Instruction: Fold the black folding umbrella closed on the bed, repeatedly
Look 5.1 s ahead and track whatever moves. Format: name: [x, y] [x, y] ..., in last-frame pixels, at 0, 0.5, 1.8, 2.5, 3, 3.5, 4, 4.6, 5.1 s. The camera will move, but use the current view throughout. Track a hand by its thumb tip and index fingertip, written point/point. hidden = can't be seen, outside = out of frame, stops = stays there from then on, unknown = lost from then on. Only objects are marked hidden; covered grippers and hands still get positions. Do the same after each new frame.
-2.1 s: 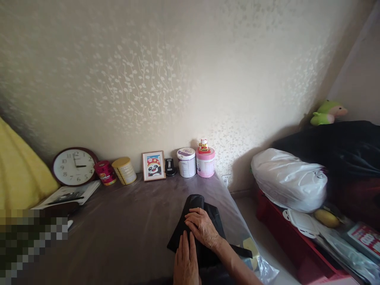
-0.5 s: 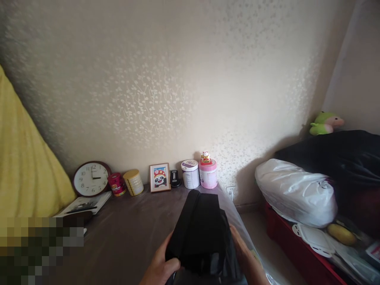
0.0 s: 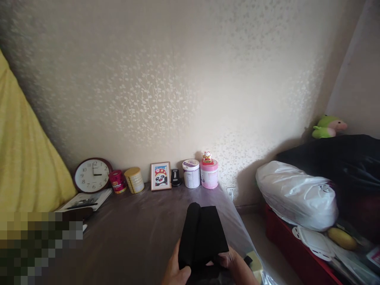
black folding umbrella: [198, 237] [202, 242] [200, 245] stops
left hand: [184, 267]/[181, 235] [190, 279]/[186, 240] [190, 284]/[190, 253] [191, 283]/[190, 247] outside/[188, 248] outside/[189, 246] outside/[188, 246] outside/[188, 248] outside/[188, 250]

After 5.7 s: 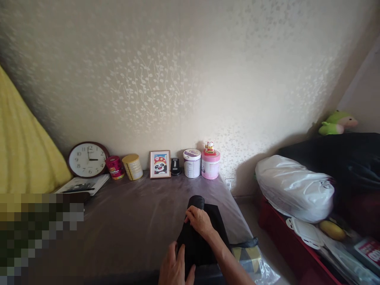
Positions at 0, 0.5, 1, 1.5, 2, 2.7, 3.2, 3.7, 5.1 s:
left hand: [188, 263]/[184, 243] [191, 263]/[189, 236] [187, 275]/[187, 235] [189, 272]/[188, 234] [188, 274]/[188, 234] [189, 277]/[188, 236] [187, 268]/[179, 237] [191, 261]/[187, 237] [187, 273]/[187, 234]
right hand: [189, 212]/[186, 217] [187, 225]/[183, 228] [192, 201]/[188, 202] [223, 210]/[220, 214] [217, 212]/[214, 214] [193, 207]/[191, 204] [188, 211]/[186, 211] [188, 213]/[184, 216] [218, 206]/[216, 207]

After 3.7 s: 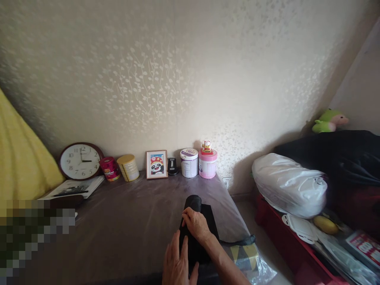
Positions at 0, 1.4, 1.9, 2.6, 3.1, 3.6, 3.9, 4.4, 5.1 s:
left hand: [188, 261]/[185, 237] [185, 274]/[184, 235] [187, 273]/[184, 234] [185, 273]/[182, 238] [183, 270]/[177, 232] [180, 269]/[180, 238] [180, 269]/[179, 235] [179, 270]/[175, 237] [181, 264]/[175, 237]
right hand: [185, 214]/[182, 216] [215, 205]/[213, 206] [209, 217]/[209, 216] [187, 211]/[185, 209] [180, 213]/[177, 212] [176, 219]/[171, 220] [182, 225]/[175, 222] [183, 199]/[180, 199] [207, 217]/[207, 214]

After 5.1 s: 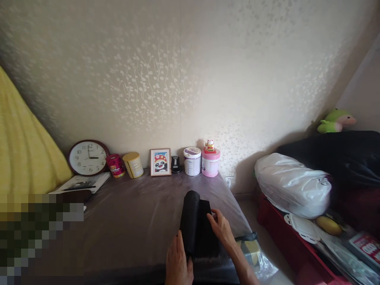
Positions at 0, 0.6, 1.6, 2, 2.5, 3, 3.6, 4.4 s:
left hand: [184, 257]/[179, 232] [184, 256]/[179, 232] [183, 254]/[176, 230] [185, 253]/[175, 225] [183, 252]/[180, 231] stops
right hand: [210, 214]/[210, 211] [193, 213]/[195, 205] [181, 222]/[180, 226] [181, 228]/[178, 238] [182, 228]/[180, 234] [182, 206]/[178, 208] [210, 201]/[206, 201] [193, 212]/[192, 205]

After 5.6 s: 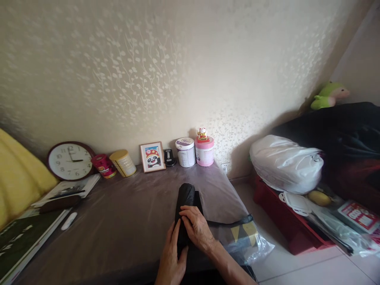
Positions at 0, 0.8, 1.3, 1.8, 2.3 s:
right hand: [185, 218]/[179, 215] [184, 188]/[181, 186] [200, 194]/[196, 191] [196, 198]/[192, 196] [193, 195]/[189, 194]

